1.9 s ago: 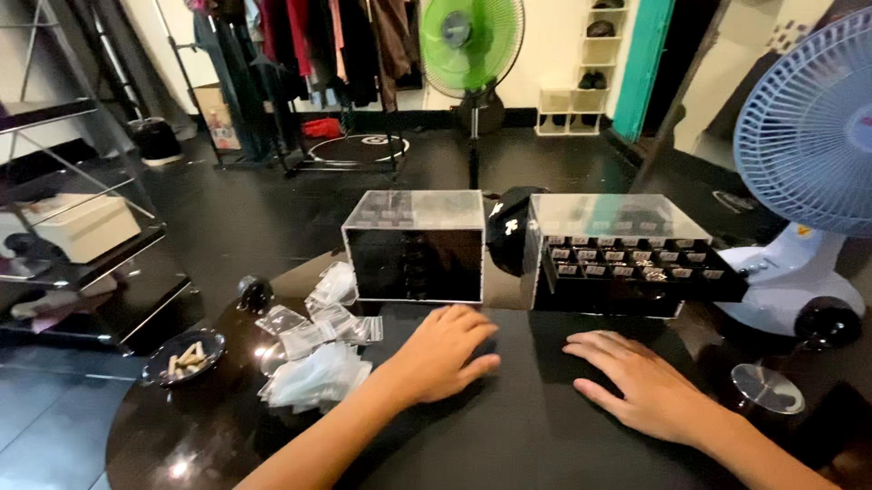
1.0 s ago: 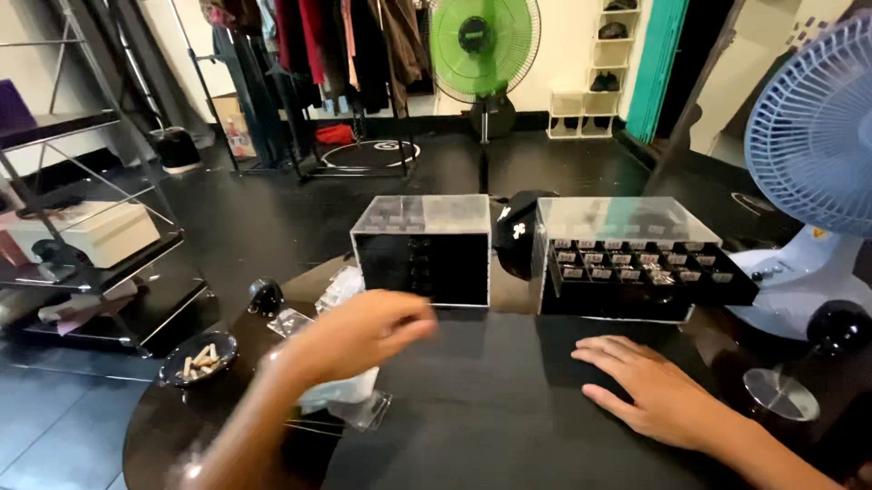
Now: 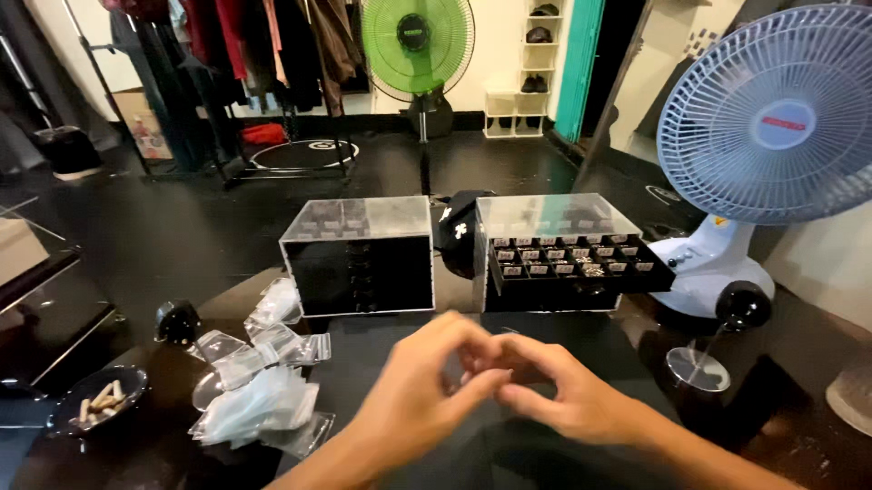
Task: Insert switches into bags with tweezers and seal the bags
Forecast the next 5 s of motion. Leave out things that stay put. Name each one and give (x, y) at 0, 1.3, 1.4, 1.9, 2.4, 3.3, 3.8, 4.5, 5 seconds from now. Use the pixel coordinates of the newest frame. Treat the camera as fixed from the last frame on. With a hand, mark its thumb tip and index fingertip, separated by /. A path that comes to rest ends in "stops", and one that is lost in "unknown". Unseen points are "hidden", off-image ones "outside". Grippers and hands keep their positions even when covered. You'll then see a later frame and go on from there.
small clear zip bag: hidden hidden hidden hidden hidden (229, 374) (428, 335) (504, 394) (497, 396)
left hand: (505, 374)/(488, 370) (392, 338)/(388, 339) (371, 336)/(368, 337) (290, 395)/(293, 345) (227, 378)/(243, 367) (252, 390)/(238, 366) (431, 343)/(422, 348) (488, 390)/(500, 372) (481, 380)/(493, 389)
right hand: (498, 391)/(471, 368) (518, 376)/(514, 372) (520, 378)/(510, 371) (520, 382)/(510, 366) (517, 380)/(507, 368) (517, 380)/(506, 366) (511, 370)/(500, 382) (508, 372)/(500, 379) (501, 390)/(502, 399)

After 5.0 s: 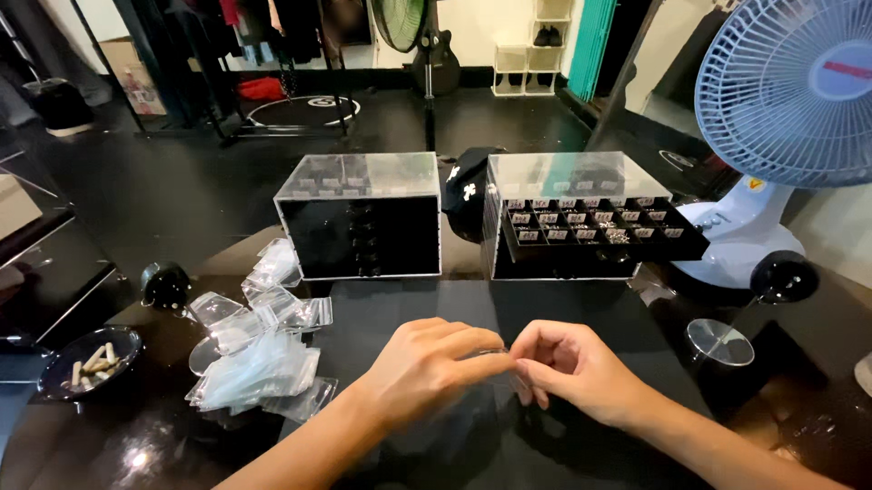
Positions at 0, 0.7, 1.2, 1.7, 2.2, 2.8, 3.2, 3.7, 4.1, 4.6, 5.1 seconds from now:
metal tweezers: (522, 348) (522, 348) (522, 348) (522, 348) (497, 356) (539, 324) (669, 199) (654, 224) stops
small clear zip bag: (507, 370) (491, 367) (490, 353) (482, 351) (469, 334) (443, 294) (463, 319) (466, 324) stops
left hand: (491, 354)/(503, 364) (515, 397)/(515, 331) (510, 371)/(494, 335) (502, 370)/(484, 331) (490, 359)/(478, 308) (459, 311)/(445, 271) (483, 338)/(467, 297) (484, 343)/(470, 300) stops
right hand: (510, 363)/(511, 372) (514, 358)/(519, 360) (528, 348)/(540, 352) (722, 329)/(703, 323) (528, 353)/(520, 344) (556, 320)/(553, 318) (692, 207)/(691, 205) (670, 225)/(666, 222) (677, 224)/(667, 222) stops

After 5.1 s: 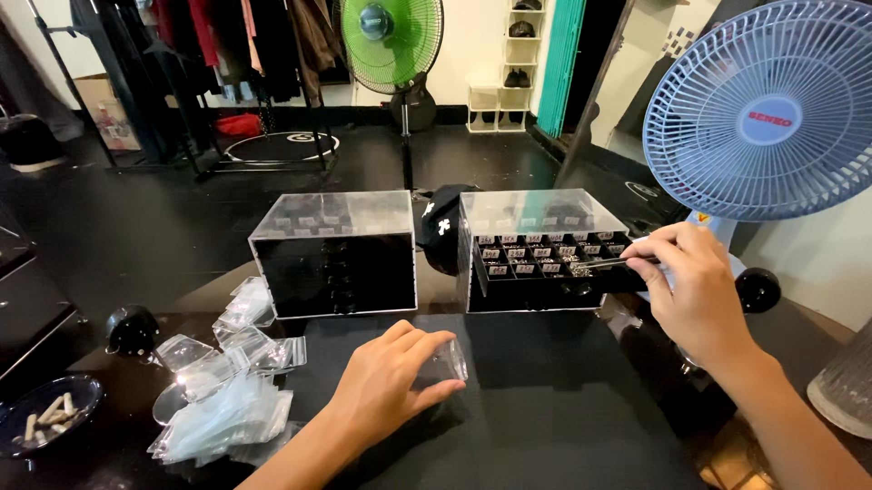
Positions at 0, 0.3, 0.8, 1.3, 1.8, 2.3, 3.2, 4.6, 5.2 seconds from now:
metal tweezers: (609, 263) (610, 264) (609, 262) (607, 267) (613, 260) (534, 324) (503, 342) hidden hidden
small clear zip bag: (446, 362) (446, 363) (447, 363) (448, 364) (447, 363) (450, 366) (452, 369) (465, 382) (481, 392)
left hand: (462, 384)/(448, 340) (464, 387)/(450, 341) (462, 386)/(449, 340) (462, 389)/(450, 343) (462, 388)/(449, 344) (471, 387)/(460, 340) (476, 390)/(465, 350) (487, 405)/(476, 364) (477, 389)/(469, 402)
right hand: (634, 258)/(628, 257) (629, 261)/(624, 260) (630, 260)/(624, 260) (627, 266)/(621, 267) (636, 259)/(631, 258) (555, 318)/(551, 317) (527, 337)/(520, 339) (485, 396)/(485, 380) (489, 386)/(492, 393)

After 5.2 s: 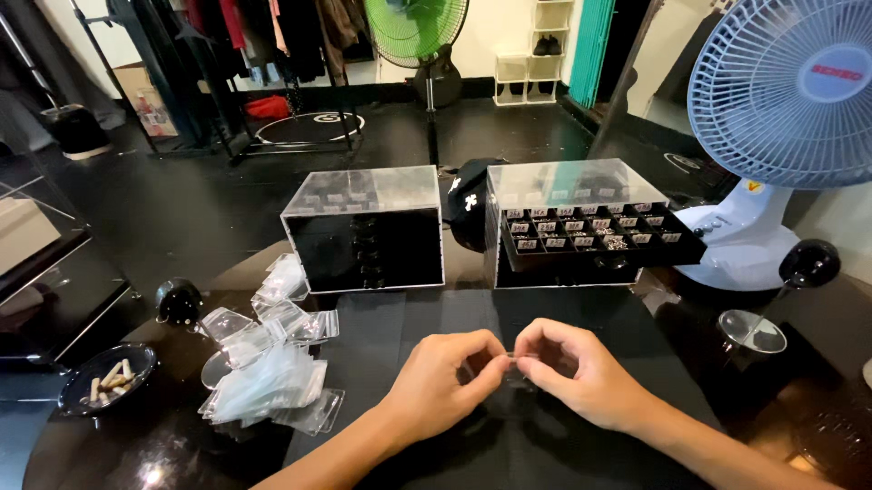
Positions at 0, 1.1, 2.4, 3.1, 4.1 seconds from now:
small clear zip bag: (510, 367) (523, 361) hidden (660, 326) (660, 326)
left hand: (505, 364)/(498, 376) (511, 362)/(502, 375) (330, 289)/(311, 311) (265, 313)/(267, 311) (479, 325)/(513, 347)
right hand: (518, 362)/(520, 369) (537, 341)/(541, 351) (595, 316)/(592, 322) (563, 342)/(556, 341) (519, 370)/(534, 379)

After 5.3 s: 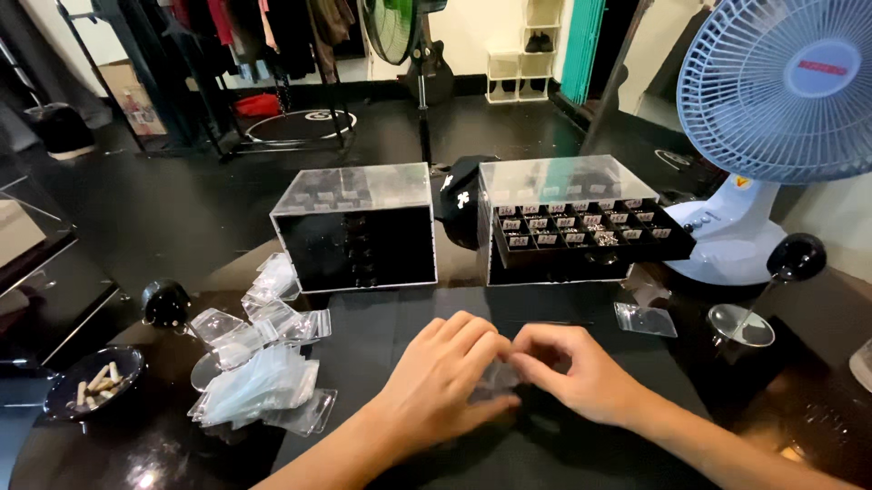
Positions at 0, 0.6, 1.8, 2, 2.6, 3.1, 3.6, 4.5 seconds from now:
metal tweezers: hidden (536, 319) (671, 219) (662, 222) (666, 221) (666, 220) (667, 221) (671, 215)
small clear zip bag: (496, 377) (474, 351) (483, 367) stops
left hand: (520, 394)/(499, 360) (496, 366)/(488, 323) (504, 384)/(499, 344) (502, 385)/(498, 345) (501, 385)/(498, 344) (502, 385)/(498, 344) (504, 386)/(499, 345) (501, 380)/(498, 337)
right hand: (510, 357)/(522, 375) (544, 324)/(546, 322) (659, 218)/(657, 221) (648, 219)/(646, 224) (654, 218)/(653, 222) (656, 215)/(656, 219) (657, 216)/(656, 221) (668, 209)/(664, 214)

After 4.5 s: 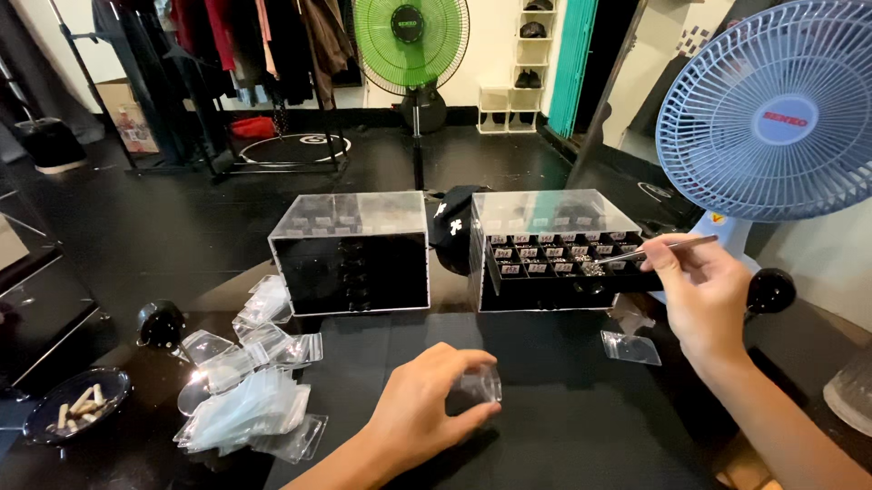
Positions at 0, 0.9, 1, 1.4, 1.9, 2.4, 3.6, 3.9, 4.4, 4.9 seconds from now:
metal tweezers: (654, 249) (569, 326) (556, 339) (517, 379) (527, 401) stops
small clear zip bag: (476, 388) (471, 379) (466, 374) (454, 372) (491, 386) (498, 392) (504, 410) (492, 379) (515, 381) (600, 341)
left hand: (495, 407)/(492, 364) (504, 404)/(485, 359) (499, 397)/(471, 360) (452, 340)/(473, 351) (495, 384)/(492, 391) (495, 388)/(491, 396) (491, 382)/(489, 395) (479, 364)/(469, 374) (503, 393)/(486, 397) (474, 386)/(463, 382)
right hand: (651, 244)/(648, 249) (577, 325)/(559, 324) (544, 347)/(540, 355) (520, 387)/(508, 380) (504, 385)/(503, 389) (507, 388)/(512, 397) (511, 377)/(515, 391) (510, 377)/(527, 335) (505, 402)/(507, 386) (603, 361)/(610, 348)

